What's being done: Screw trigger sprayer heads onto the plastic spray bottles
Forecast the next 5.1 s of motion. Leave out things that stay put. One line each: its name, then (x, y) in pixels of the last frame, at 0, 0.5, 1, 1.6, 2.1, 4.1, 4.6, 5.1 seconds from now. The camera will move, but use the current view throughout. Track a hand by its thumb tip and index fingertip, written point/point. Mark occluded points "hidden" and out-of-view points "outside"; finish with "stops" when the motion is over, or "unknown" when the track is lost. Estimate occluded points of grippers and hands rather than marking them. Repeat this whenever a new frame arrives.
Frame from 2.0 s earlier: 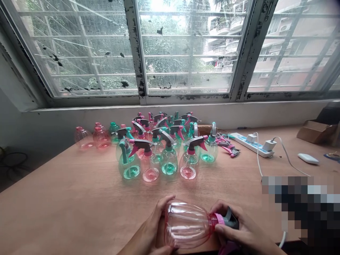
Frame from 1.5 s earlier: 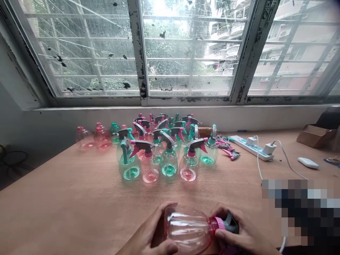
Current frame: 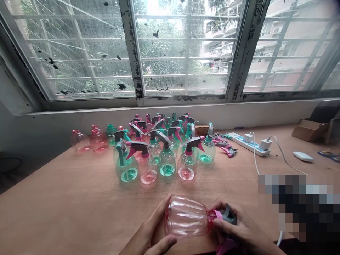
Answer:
pink spray bottle with trigger head: (190, 218) (190, 219) (190, 219) (191, 221) (192, 221) (184, 236) (169, 216) hidden
left hand: (172, 237)/(169, 197) (173, 246)/(163, 191) (173, 240)/(169, 195) (174, 247)/(168, 196) (174, 245)/(169, 196) unknown
right hand: (211, 219)/(212, 219) (211, 221)/(212, 219) (212, 221)/(212, 220) (212, 221)/(213, 223) (212, 219)/(212, 219) (205, 195)/(197, 215) (199, 201)/(196, 214) (236, 188)/(219, 190)

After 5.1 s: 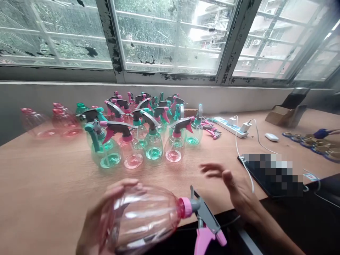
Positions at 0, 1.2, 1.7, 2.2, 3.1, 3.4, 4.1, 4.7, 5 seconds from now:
right hand: (221, 167)/(204, 170) (258, 182)/(265, 173) (251, 174)/(263, 164) (255, 180)/(261, 166) (252, 176)/(262, 166) (254, 181)/(261, 170) (278, 200)/(276, 185) (274, 196)/(269, 183) (271, 198)/(268, 185)

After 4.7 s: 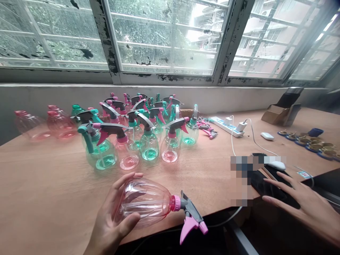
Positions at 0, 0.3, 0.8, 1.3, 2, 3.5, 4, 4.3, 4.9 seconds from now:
pink spray bottle with trigger head: (151, 203) (152, 203) (151, 203) (151, 203) (151, 202) (159, 199) (159, 206) (198, 163) (189, 141)
left hand: (138, 205)/(134, 175) (139, 206)/(135, 176) (140, 208)/(136, 176) (140, 206)/(136, 176) (141, 207)/(135, 177) (157, 215)/(138, 171) (161, 225)/(139, 178) (160, 224)/(151, 179) (152, 211)/(153, 182)
right hand: (269, 195)/(264, 182) (266, 197)/(263, 184) (257, 193)/(256, 168) unknown

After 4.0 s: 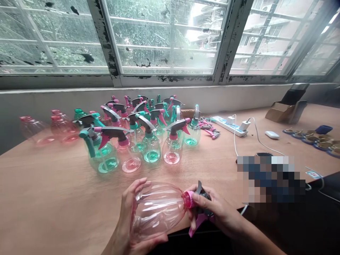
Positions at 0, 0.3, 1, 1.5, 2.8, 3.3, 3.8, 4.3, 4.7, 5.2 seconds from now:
pink spray bottle with trigger head: (162, 210) (201, 165) (192, 143) stops
clear pink plastic bottle: (64, 130) (64, 130) (64, 130) (64, 130) hidden (131, 207) (141, 200) (151, 200) (157, 194) (160, 203)
pink and grey trigger sprayer head: hidden hidden hidden hidden hidden (254, 200) (233, 197) (202, 187) (196, 185) (202, 186)
left hand: (165, 230)/(141, 181) (164, 229)/(153, 182) (155, 215)/(156, 186) (38, 107)/(27, 102) unknown
right hand: (192, 195)/(188, 201) (226, 172)/(221, 165) (195, 131)/(198, 129) (219, 119)/(220, 119) unknown

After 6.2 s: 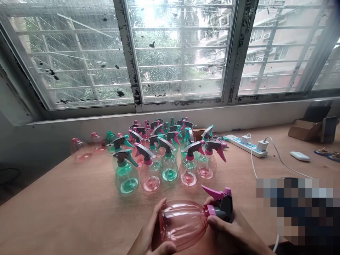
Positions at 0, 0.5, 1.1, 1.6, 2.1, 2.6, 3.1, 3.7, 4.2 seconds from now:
pink and grey trigger sprayer head: (223, 205) (226, 215) (230, 210) (225, 213) (224, 212) (225, 210) (225, 212) stops
left hand: (169, 242)/(165, 199) (163, 234)/(164, 198) (172, 254)/(165, 198) (174, 250)/(164, 197) (174, 250)/(162, 196) (174, 248)/(164, 197) (173, 246)/(161, 195) (169, 253)/(159, 195) (168, 251)/(159, 195)
right hand: (207, 217)/(207, 211) (206, 222)/(204, 214) (212, 218)/(208, 215) (209, 221)/(208, 215) (208, 223)/(207, 217) (209, 220)/(207, 217) (209, 222)/(207, 215) (206, 225)/(208, 219) (206, 223)/(208, 216)

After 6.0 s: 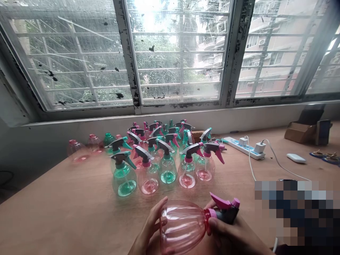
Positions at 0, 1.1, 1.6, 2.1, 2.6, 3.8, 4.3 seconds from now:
left hand: (167, 249)/(163, 203) outside/(157, 199) outside/(158, 199) (165, 249)/(160, 200) (167, 252)/(161, 200) (169, 251)/(158, 198) (169, 250)/(158, 199)

